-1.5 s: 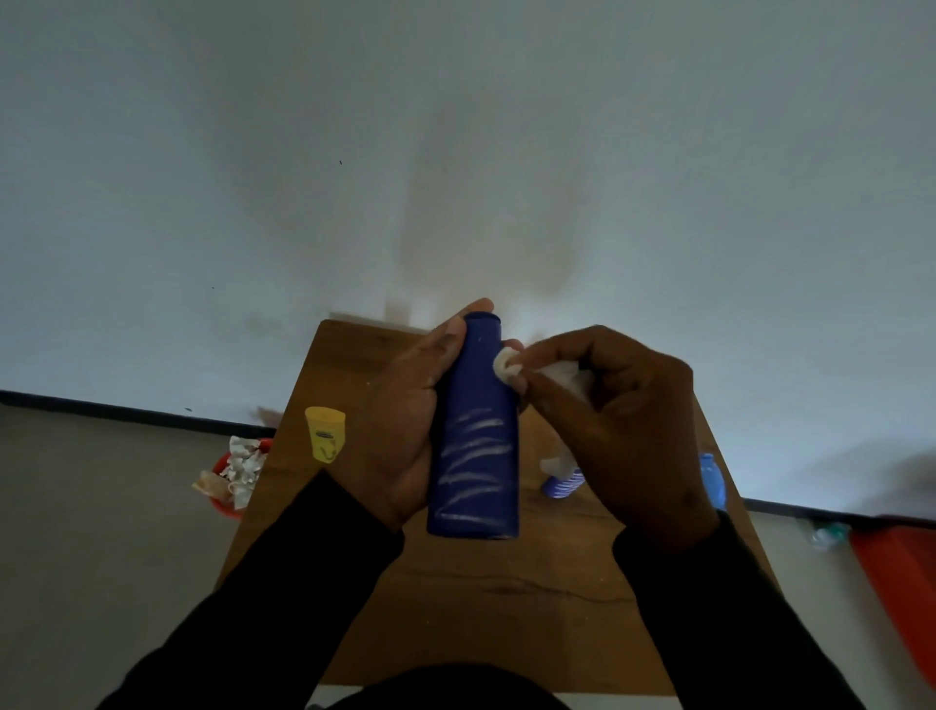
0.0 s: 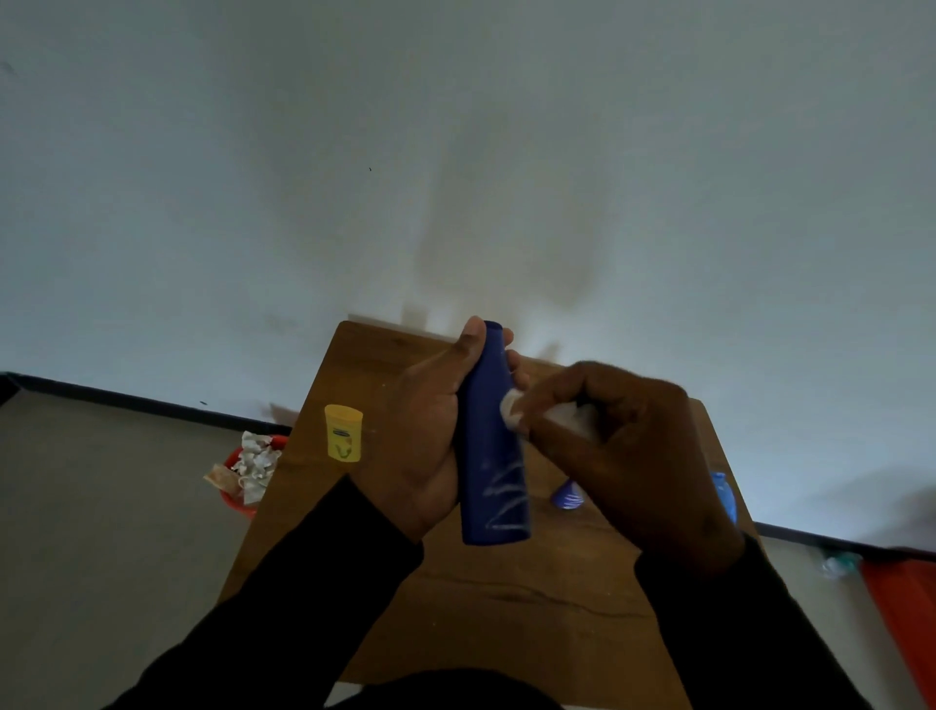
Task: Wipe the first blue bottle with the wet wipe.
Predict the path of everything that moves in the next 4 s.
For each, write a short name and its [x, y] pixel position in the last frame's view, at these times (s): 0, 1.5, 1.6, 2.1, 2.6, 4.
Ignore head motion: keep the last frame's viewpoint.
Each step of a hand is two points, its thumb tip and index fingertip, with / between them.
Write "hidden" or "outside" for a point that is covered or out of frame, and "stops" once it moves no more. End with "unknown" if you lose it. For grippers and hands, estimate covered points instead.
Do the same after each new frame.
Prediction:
blue bottle: [493, 439] [488, 422] [489, 421] [491, 423] [480, 417] [470, 415]
white wet wipe: [516, 410] [523, 404] [507, 437] [522, 396] [520, 451] [505, 426]
left hand: [476, 329]/[519, 344] [477, 312]/[528, 348] [478, 316]/[529, 353] [480, 320]/[529, 353] [467, 315]/[515, 346] [442, 315]/[483, 342]
right hand: [518, 410]/[526, 402] [533, 415]/[539, 401] [521, 443]/[524, 429] [528, 411]/[533, 398] [532, 458]/[536, 442] [508, 434]/[514, 424]

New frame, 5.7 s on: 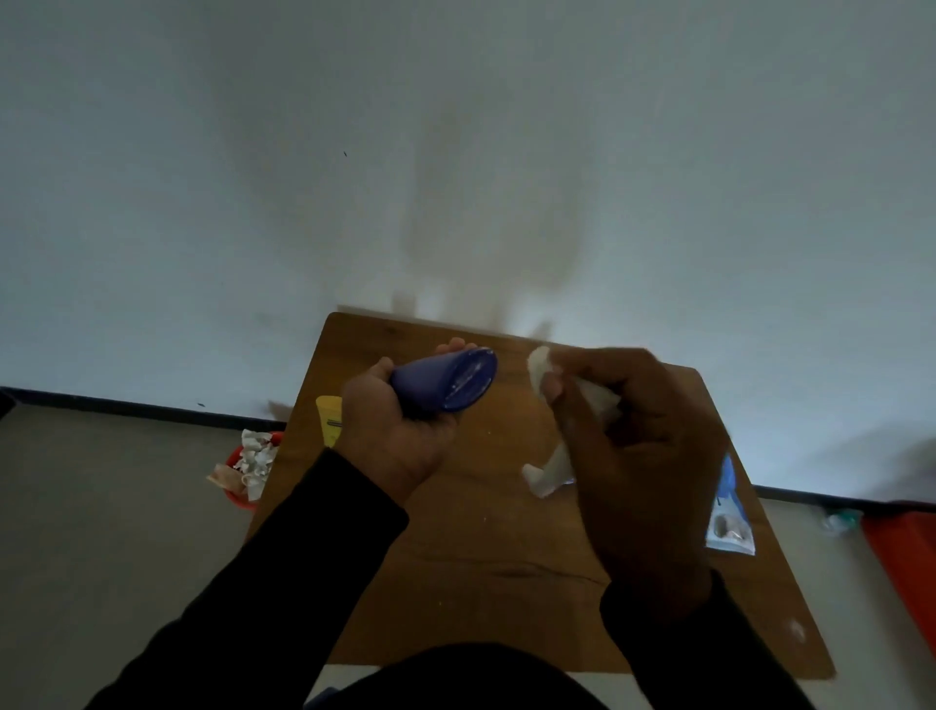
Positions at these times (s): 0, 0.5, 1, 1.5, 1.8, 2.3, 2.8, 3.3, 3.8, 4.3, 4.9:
blue bottle: [442, 382] [452, 402] [461, 405] [465, 409] [479, 420] [521, 454] [500, 430] [460, 389] [497, 422] [520, 435] [501, 432]
white wet wipe: [563, 389] [492, 394] [516, 374] [558, 368] [531, 393] [503, 353] [544, 419] [561, 471] [540, 427] [570, 402] [530, 430]
left hand: [399, 353]/[454, 353] [423, 377]/[475, 385] [418, 363]/[472, 371] [420, 350]/[467, 359] [428, 341]/[475, 355] [448, 337]/[552, 358] [462, 314]/[549, 365] [498, 318]/[491, 323] [573, 434]/[563, 413] [581, 453]/[567, 442] [573, 441]/[566, 431]
right hand: [547, 378]/[557, 361] [507, 394]/[510, 396] [536, 370]/[530, 366] [567, 363]/[567, 357] [520, 377]/[513, 377] [507, 339]/[504, 337] [497, 393]/[487, 380] [537, 418]/[535, 413] [532, 398]/[528, 387] [571, 364]/[562, 354] [531, 390]/[522, 374]

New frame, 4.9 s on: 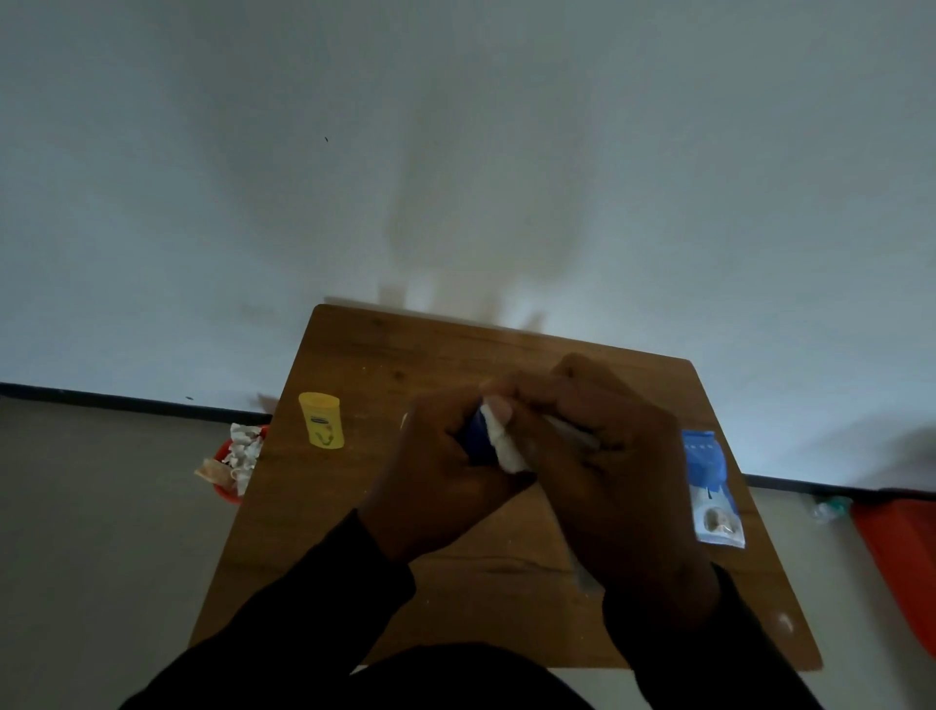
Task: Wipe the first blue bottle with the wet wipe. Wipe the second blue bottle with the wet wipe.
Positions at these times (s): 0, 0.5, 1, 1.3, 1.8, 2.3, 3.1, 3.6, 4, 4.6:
blue bottle: [477, 439] [490, 431] [487, 413] [485, 420] [483, 425] [499, 447] [519, 419] [519, 427] [511, 433] [521, 437]
white wet wipe: [505, 439] [518, 404] [536, 498] [519, 399] [515, 416] [526, 416] [540, 553] [529, 536] [521, 535] [547, 523]
left hand: [553, 448]/[545, 438] [547, 445]/[542, 412] [544, 422]/[549, 404] [540, 428]/[535, 442] [530, 439]/[525, 446] [544, 466]/[539, 453] [550, 422]/[529, 393] [531, 432]/[515, 399] [522, 437]/[506, 406] [542, 438]/[514, 394]
right hand: [507, 396]/[496, 380] [518, 371]/[509, 353] [512, 396]/[507, 365] [517, 422]/[513, 413] [508, 443]/[493, 432] [529, 458]/[504, 430] [520, 493]/[549, 430] [516, 484]/[533, 438] [497, 484]/[506, 443] [530, 483]/[540, 434]

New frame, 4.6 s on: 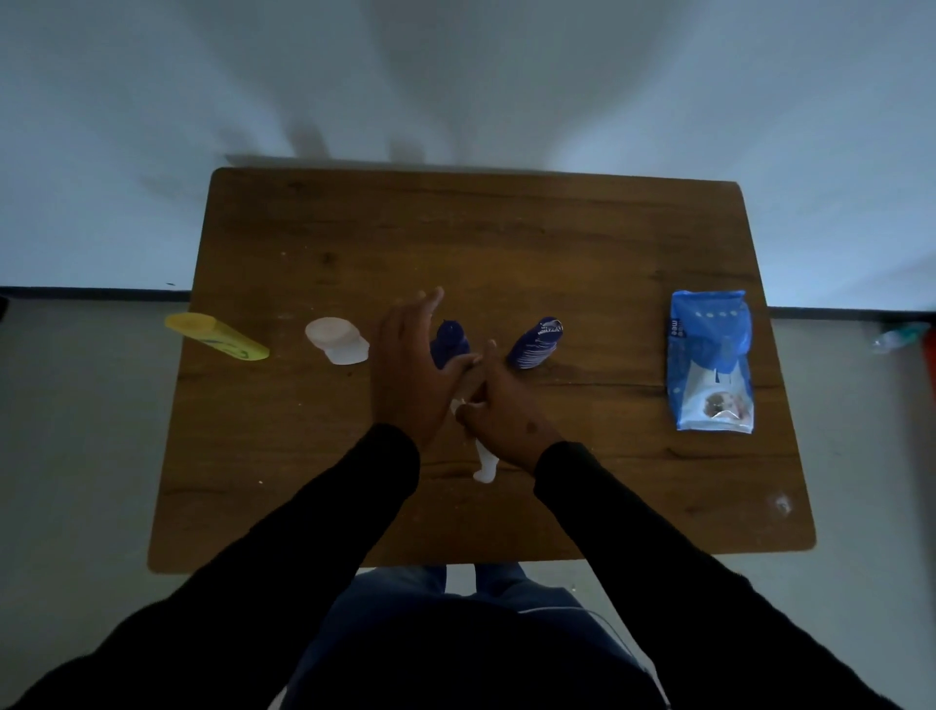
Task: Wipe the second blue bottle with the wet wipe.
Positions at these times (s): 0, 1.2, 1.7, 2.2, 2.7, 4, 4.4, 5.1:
blue bottle: [535, 344] [632, 203] [650, 360] [678, 467] [704, 495] [772, 518] [709, 519] [665, 492]
white wet wipe: [481, 451] [704, 324] outside [768, 321] [775, 403] [801, 281] [808, 292] [821, 312]
left hand: [475, 349]/[435, 292] [707, 198]/[653, 172] [680, 157]/[780, 244] [711, 260]/[828, 313] [804, 339]/[796, 347] outside/[805, 366] [755, 230]/[886, 402] [626, 173]/[863, 369]
right hand: [461, 406]/[481, 338] [669, 280]/[648, 232] outside [801, 384]/[801, 330] [825, 400]/[829, 384] [820, 364]/[797, 313] unknown

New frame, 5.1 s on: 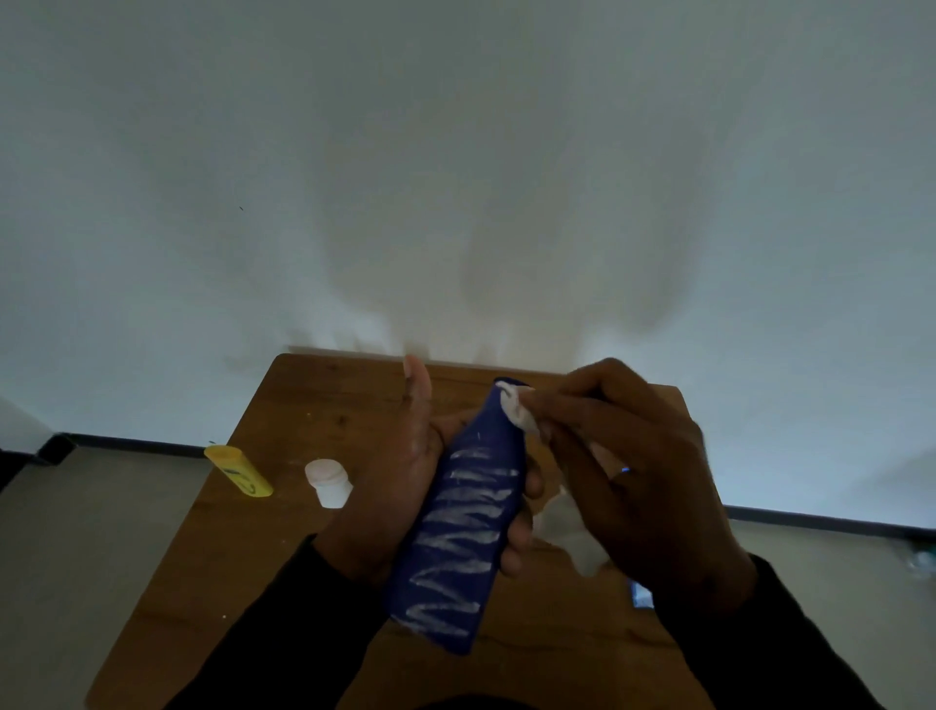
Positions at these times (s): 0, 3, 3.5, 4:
white wet wipe: [518, 413] [502, 504] [526, 531] [538, 481]
right hand: [541, 418]/[523, 402] [448, 470]/[446, 470] [498, 404]/[498, 404] [503, 432]/[503, 438]

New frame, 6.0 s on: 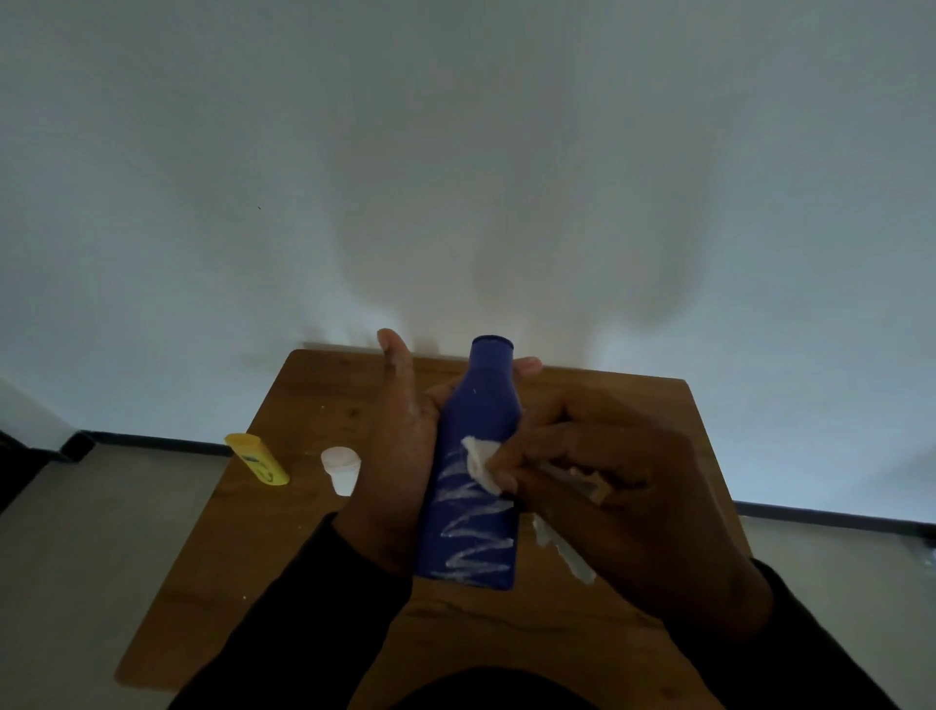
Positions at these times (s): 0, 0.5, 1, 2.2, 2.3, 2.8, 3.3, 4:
blue bottle: [474, 468] [478, 467] [480, 466] [493, 481] [484, 479] [477, 479] [471, 478] [445, 444]
white wet wipe: [490, 466] [508, 472] [526, 479] [544, 479] [465, 387] [495, 440] [527, 499] [492, 514]

